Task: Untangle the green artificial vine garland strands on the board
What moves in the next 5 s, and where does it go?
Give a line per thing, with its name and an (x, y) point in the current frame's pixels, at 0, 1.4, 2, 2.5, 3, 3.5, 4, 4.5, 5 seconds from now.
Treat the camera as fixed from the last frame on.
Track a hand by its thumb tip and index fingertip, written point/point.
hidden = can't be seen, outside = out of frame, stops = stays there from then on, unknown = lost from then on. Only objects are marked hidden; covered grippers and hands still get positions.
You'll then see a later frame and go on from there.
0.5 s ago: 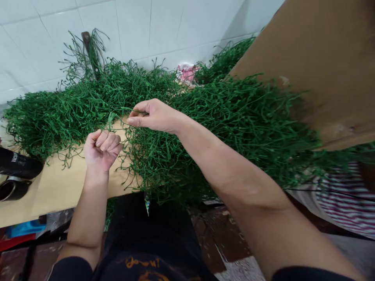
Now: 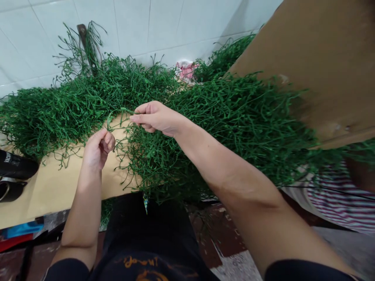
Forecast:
left hand: (107, 126)/(106, 144) (133, 133)/(131, 138) (130, 135)/(133, 136) (145, 155)/(147, 162) (135, 123)/(136, 119) (134, 123)/(132, 129) (133, 127)/(128, 136) (126, 128)/(121, 136) (140, 124)/(144, 129)
right hand: (126, 119)/(141, 122) (143, 108)/(152, 111) (140, 113)/(152, 122) unknown

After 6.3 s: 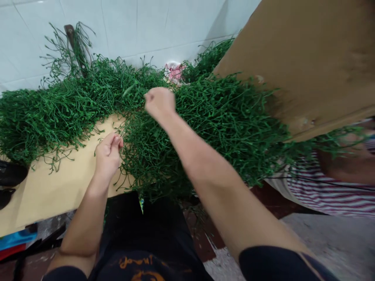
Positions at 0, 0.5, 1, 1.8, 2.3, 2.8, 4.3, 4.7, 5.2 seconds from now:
green artificial vine strand: hidden (140, 89) (155, 81) (180, 67) hidden hidden hidden hidden hidden
green artificial vine strand: hidden hidden hidden hidden (140, 80) (188, 50) hidden hidden hidden
green artificial vine strand: hidden hidden hidden hidden hidden hidden (147, 87) (179, 58) hidden
green artificial vine strand: hidden hidden hidden hidden hidden hidden hidden (168, 144) (153, 78)
left hand: (120, 133)/(119, 147) (125, 126)/(126, 124) (139, 121)/(140, 131) (138, 142)/(138, 156) (139, 128)/(140, 130) (145, 151)/(144, 165) (143, 126)/(143, 130) (148, 147)/(146, 160) (134, 138)/(130, 129)
right hand: (147, 100)/(150, 108) (140, 94)/(139, 99) unknown

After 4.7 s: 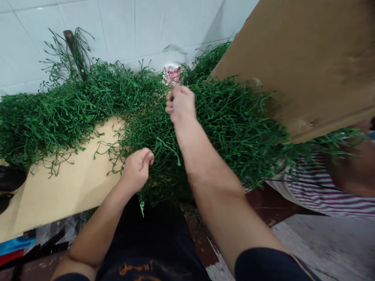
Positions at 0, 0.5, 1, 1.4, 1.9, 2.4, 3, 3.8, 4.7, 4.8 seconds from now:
tangled clump of green vine strands: hidden hidden hidden hidden hidden hidden (100, 152) (101, 156) (123, 127) (126, 126)
green artificial vine strand: (167, 147) (152, 81) hidden hidden hidden hidden hidden hidden hidden hidden
short green vine sprig: hidden hidden (101, 149) (87, 185) hidden hidden hidden hidden hidden hidden
left hand: (148, 149)/(146, 162) (133, 140)/(129, 131) (102, 151)/(113, 155) (89, 200)/(87, 208) (35, 253)/(35, 261) (48, 191)/(53, 185) (91, 151)/(80, 137) (76, 137)/(67, 130) (123, 121)/(124, 129) (125, 124)/(125, 132)
right hand: (172, 83)/(170, 95) (148, 106)/(154, 120) (123, 173)/(134, 178) (118, 199)/(124, 201) (74, 142)/(76, 132) (88, 142)/(90, 144) (106, 130)/(108, 132) (101, 136)/(104, 133) (126, 137)/(127, 132) (128, 135)/(131, 133)

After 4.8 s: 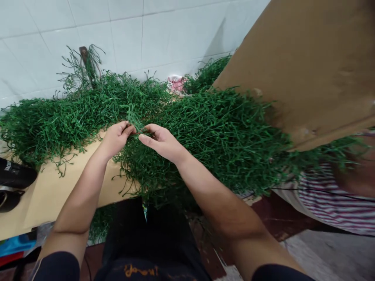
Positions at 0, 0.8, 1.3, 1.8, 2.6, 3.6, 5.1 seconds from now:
tangled clump of green vine strands: (134, 130) (148, 139) (158, 131) (159, 137) (145, 145) (111, 142) (117, 145)
left hand: (133, 128)/(132, 135) (149, 166)/(139, 180) (136, 139)/(136, 145) (131, 134)/(131, 131) (127, 142)/(127, 142) (134, 154)/(135, 163) (117, 133)/(119, 135)
right hand: (136, 137)/(138, 136) (158, 118)/(154, 117) (153, 110)/(162, 111) (169, 112)/(169, 122) (149, 98)/(148, 109) (107, 127)/(108, 125) (119, 128)/(125, 134)

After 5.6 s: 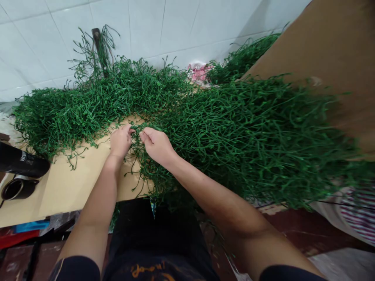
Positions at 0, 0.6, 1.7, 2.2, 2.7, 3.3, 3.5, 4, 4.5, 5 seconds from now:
tangled clump of green vine strands: (134, 140) (135, 138) (136, 141) (135, 135) (118, 137) (132, 136) (132, 136) (131, 139) (129, 137) (123, 140)
left hand: (129, 131)/(132, 131) (126, 129)/(128, 126) (125, 130)/(126, 128) (123, 130)/(126, 127) (111, 125)/(112, 127) (125, 129)/(126, 131) (121, 129)/(124, 128) (124, 128)/(123, 135) (128, 130)/(129, 134) (118, 127)/(115, 133)
right hand: (139, 134)/(147, 142) (143, 144)/(145, 151) (153, 148)/(158, 158) (146, 129)/(147, 139) (179, 149)/(179, 164) (143, 122)/(146, 135) (146, 133)/(149, 145) (226, 101)/(254, 81) (137, 126)/(141, 133) (207, 89)/(208, 92)

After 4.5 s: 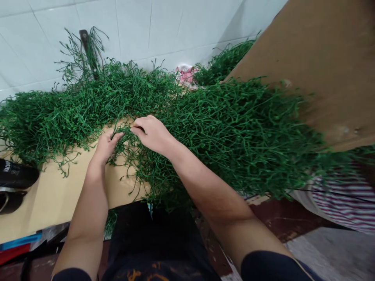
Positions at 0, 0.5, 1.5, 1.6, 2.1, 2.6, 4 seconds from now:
tangled clump of green vine strands: (123, 140) (117, 143) (125, 145) (126, 145) (126, 143) (104, 143) (125, 143)
left hand: (122, 133)/(123, 137) (112, 131)/(109, 137) (129, 140)/(122, 146) (130, 140)/(121, 146) (120, 128)/(121, 135) (92, 124)/(100, 133) (119, 125)/(121, 133)
right hand: (130, 129)/(135, 136) (196, 92)/(197, 95) (124, 123)/(130, 128) (127, 119)/(132, 128) (147, 111)/(141, 123) (218, 100)/(183, 113) (132, 128)/(137, 137)

